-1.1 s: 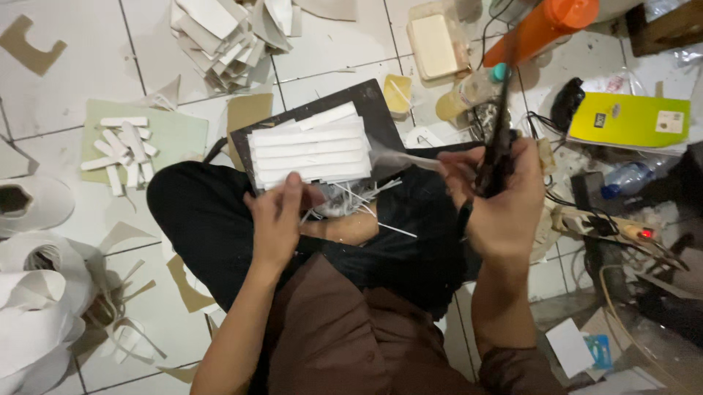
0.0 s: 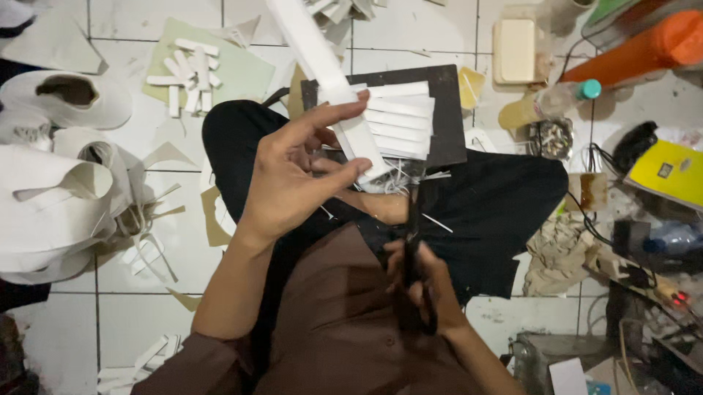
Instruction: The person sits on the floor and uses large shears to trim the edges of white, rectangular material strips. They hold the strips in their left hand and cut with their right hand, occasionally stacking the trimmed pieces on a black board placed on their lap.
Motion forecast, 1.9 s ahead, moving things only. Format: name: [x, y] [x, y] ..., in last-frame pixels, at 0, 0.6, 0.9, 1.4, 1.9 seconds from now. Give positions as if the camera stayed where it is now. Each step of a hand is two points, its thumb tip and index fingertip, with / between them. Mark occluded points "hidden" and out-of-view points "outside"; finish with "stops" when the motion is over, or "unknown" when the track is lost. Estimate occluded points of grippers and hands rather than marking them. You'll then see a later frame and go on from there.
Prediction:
large black shears: [413, 236] [413, 253] [417, 253] [420, 257] [422, 258]
long white rectangular strip: [327, 79] [380, 130] [382, 129] [386, 134] [388, 134]
left hand: [368, 166]/[364, 114] [397, 207]/[404, 161] [397, 208]/[407, 162] [404, 213]/[410, 162] [405, 212]/[412, 165]
right hand: [408, 288]/[389, 254] [428, 305]/[386, 268] [434, 310]/[387, 233] [437, 316]/[385, 246] [441, 316]/[401, 289]

